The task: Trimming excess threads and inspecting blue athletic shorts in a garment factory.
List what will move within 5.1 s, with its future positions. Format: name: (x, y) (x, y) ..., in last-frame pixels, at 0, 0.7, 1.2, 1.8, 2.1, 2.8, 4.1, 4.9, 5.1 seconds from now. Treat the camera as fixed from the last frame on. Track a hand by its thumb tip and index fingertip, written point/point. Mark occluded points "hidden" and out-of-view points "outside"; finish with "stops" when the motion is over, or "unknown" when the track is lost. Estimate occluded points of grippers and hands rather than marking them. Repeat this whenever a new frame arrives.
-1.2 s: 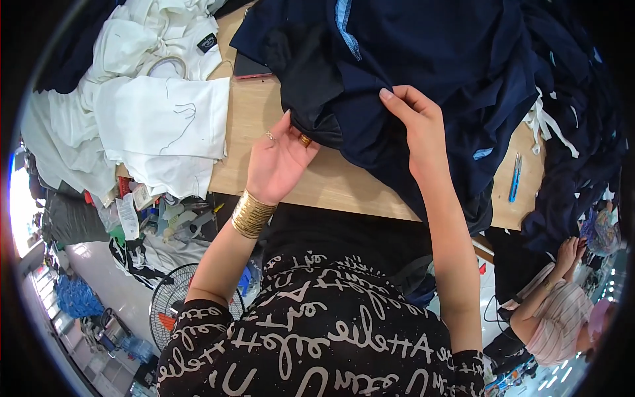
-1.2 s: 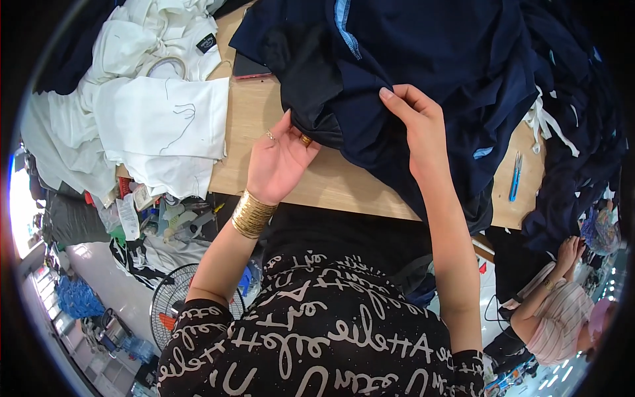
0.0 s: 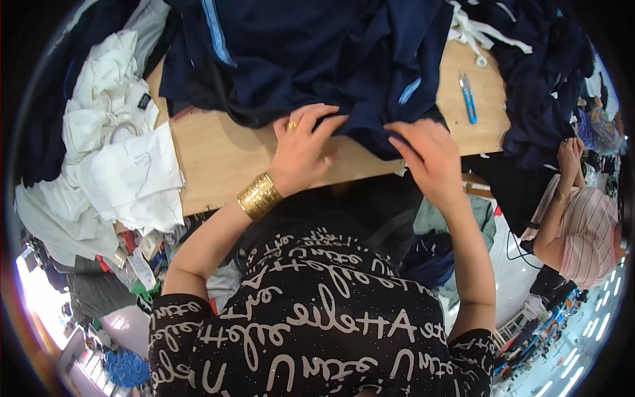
navy blue athletic shorts: (322, 79) outside hidden hidden (338, 117) (340, 165) (451, 212) (446, 210) (445, 211)

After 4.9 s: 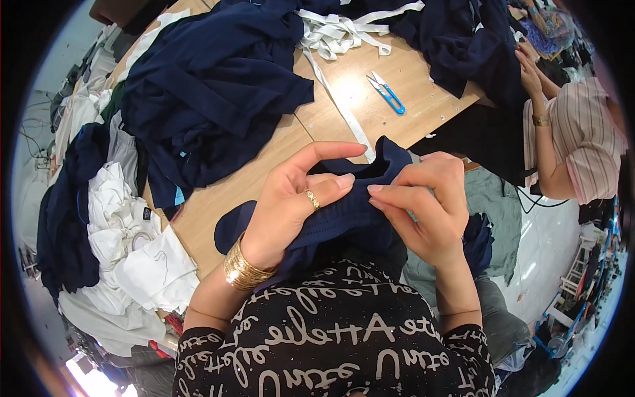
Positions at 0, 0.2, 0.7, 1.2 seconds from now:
left hand: (352, 180)/(356, 149) (350, 183)/(355, 154) (340, 179)/(350, 147) (328, 176)/(336, 160)
right hand: (381, 198)/(386, 189) (374, 199)/(384, 190) (389, 178)/(389, 175) (379, 100)/(387, 89)

